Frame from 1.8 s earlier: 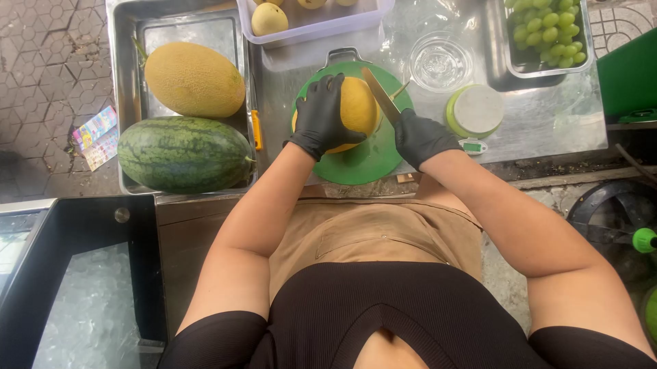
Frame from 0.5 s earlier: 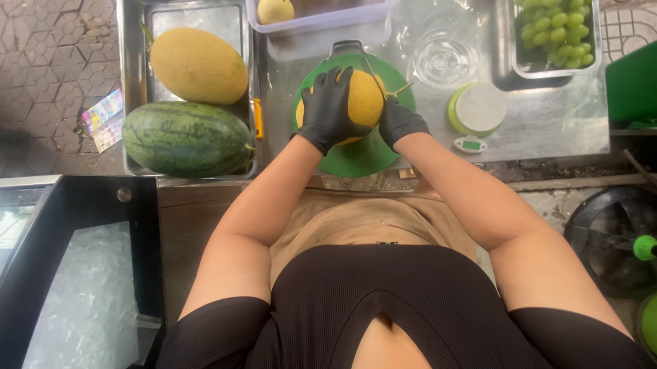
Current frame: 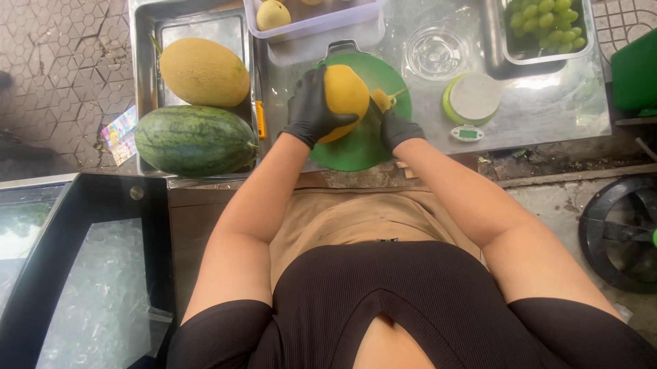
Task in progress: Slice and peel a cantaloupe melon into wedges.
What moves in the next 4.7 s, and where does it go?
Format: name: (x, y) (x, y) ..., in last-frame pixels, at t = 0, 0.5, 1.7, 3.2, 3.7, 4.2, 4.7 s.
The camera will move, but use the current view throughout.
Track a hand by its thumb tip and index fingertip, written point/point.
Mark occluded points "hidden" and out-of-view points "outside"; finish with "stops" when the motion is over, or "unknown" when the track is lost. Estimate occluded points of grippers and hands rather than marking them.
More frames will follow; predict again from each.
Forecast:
kitchen knife: (377, 109) (387, 95) (364, 81) (431, 152) (421, 152) (420, 146) (420, 146)
smooth yellow cantaloupe: (337, 103) (329, 107) (334, 96) (320, 105) stops
green watermelon: (195, 140) (195, 140) (195, 140) (195, 140) (187, 131) (184, 99) (186, 91)
left hand: (353, 119)/(325, 62) (320, 140)/(342, 66) (344, 119)/(323, 66) (246, 122)/(172, 87) (244, 141)/(181, 108) (207, 83)/(185, 64) (193, 59)/(188, 55)
right hand: (385, 122)/(388, 114) (389, 114)/(398, 106) (374, 104)/(381, 101) (437, 178)/(444, 164) (425, 172)/(433, 158) stops

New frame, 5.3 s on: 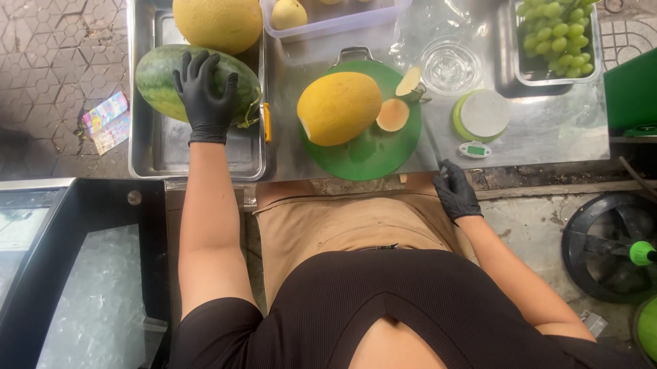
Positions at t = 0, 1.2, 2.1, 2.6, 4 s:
kitchen knife: (434, 150) (540, 114) (635, 164) (502, 139) (381, 38)
smooth yellow cantaloupe: (339, 108) (339, 108) (339, 108) (339, 108) (352, 100)
clear plastic container: (450, 67) (450, 67) (548, 150) (554, 116) (554, 116)
left hand: (234, 75)/(218, 59) (428, 149)/(429, 138) (504, 191)/(520, 165) (402, 119)/(422, 89) (350, 112)/(327, 97)
right hand: (433, 180)/(443, 163) (522, 141)/(560, 117) (573, 185)/(607, 179) (473, 163)/(509, 140) (369, 84)/(389, 38)

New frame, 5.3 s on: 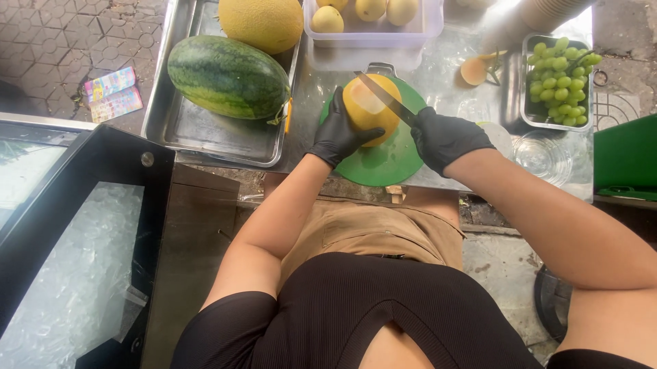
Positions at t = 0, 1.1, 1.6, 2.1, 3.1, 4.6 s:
kitchen knife: (391, 103) (390, 153) (400, 151) (382, 49) (445, 46) (454, 94)
smooth yellow cantaloupe: (371, 109) (372, 112) (370, 105) (371, 102) (342, 127) (377, 121)
cantaloupe half: hidden hidden hidden hidden (412, 86) (452, 63)
left hand: (383, 133)/(338, 85) (381, 139)/(353, 93) (376, 134)/(353, 90) (382, 118)/(349, 71) (334, 152)/(320, 95) (376, 134)/(361, 94)
right hand: (417, 130)/(427, 127) (401, 169)/(407, 166) (414, 174)/(421, 168) (376, 110)/(390, 71) (436, 70)/(434, 76) (452, 121)/(442, 126)

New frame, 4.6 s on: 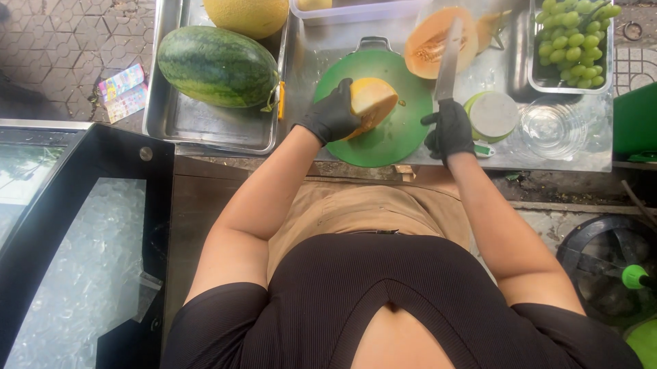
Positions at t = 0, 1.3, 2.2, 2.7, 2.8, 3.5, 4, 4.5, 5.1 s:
kitchen knife: (448, 70) (420, 127) (391, 116) (387, 104) (385, 103) (358, 93) (368, 122) (382, 102) (430, 104)
smooth yellow cantaloupe: (368, 106) (347, 95) (365, 103) (365, 103) (365, 102) (370, 99) hidden hidden hidden
cantaloupe wedge: hidden hidden hidden hidden hidden hidden (337, 92) (330, 90) (331, 72)
left hand: (367, 119)/(349, 80) (332, 100)/(327, 76) (350, 119)/(337, 86) (351, 120)/(337, 93) (353, 121)/(337, 94) (354, 123)/(339, 92) (333, 91)/(326, 72) (312, 85)/(313, 75) (307, 62)/(326, 60)
right hand: (447, 99)/(437, 105) (415, 166)/(413, 167) (411, 160)/(415, 135) (406, 138)/(418, 134) (407, 136)/(421, 134) (375, 115)/(382, 133) (375, 144)/(386, 145) (389, 142)/(393, 144) (426, 147)/(420, 150)

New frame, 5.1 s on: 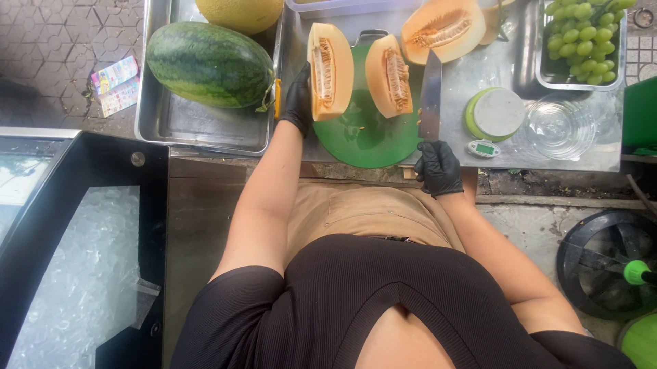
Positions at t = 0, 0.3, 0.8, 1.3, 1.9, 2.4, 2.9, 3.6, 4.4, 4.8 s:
kitchen knife: (430, 103) (466, 95) (495, 35) (506, 47) (420, 32) (418, 58) (391, 121) (364, 113) (368, 123) (374, 126)
cantaloupe wedge: (330, 72) (332, 77) (329, 68) (347, 56) (324, 69) stops
cantaloupe half: (443, 30) (443, 30) (441, 24) (442, 23) (381, 103) (364, 117) (358, 117) (355, 117) (360, 112) (370, 106)
left hand: (306, 62)/(325, 60) (316, 62)/(318, 60) (306, 53)/(299, 46) (353, 46)/(346, 21) (362, 120)/(362, 92) (356, 136)/(344, 95) (356, 138)/(338, 100) (358, 137)/(335, 103) (359, 133)/(337, 97) (363, 104)/(362, 76)
right hand: (426, 146)/(420, 149) (429, 130)/(438, 138) (445, 47)/(461, 49) (449, 48)/(471, 48) (400, 93)/(404, 68) (400, 92)/(409, 94) (417, 159)/(419, 133) (386, 143)/(402, 140) (377, 141)/(386, 145) (381, 142)/(387, 139)

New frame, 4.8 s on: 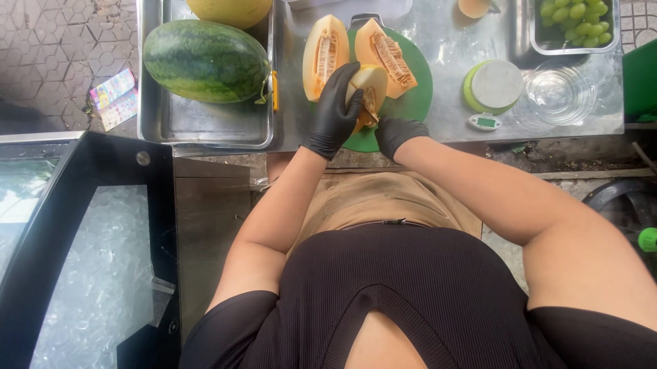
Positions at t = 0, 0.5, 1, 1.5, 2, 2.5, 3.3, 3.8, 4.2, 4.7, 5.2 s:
kitchen knife: (373, 117) (370, 117) (370, 115) (369, 98) (406, 67) (455, 20) (426, 76) (440, 83) stops
cantaloupe half: (366, 94) (354, 86) hidden hidden hidden hidden hidden hidden hidden hidden hidden
cantaloupe wedge: hidden hidden (335, 108) (320, 98) (291, 70) (366, 72) (326, 101) (365, 74) (433, 42) (451, 55) (460, 52)
left hand: (360, 94)/(357, 65) (350, 70)/(347, 47) (337, 76)/(326, 50) (311, 87)/(286, 44) (256, 67)/(226, 48) (316, 90)/(317, 60) (292, 114)/(320, 103) (352, 105)/(356, 88) (393, 57)/(380, 30) outside outside
right hand: (382, 132)/(387, 129) (374, 130)/(385, 127) (384, 135)/(396, 134) (388, 124)/(401, 124) (389, 118)/(396, 112) (400, 67)/(405, 66) (414, 109)/(419, 109) (380, 113)/(377, 92) (442, 71)/(427, 60) (462, 59)/(453, 68) outside

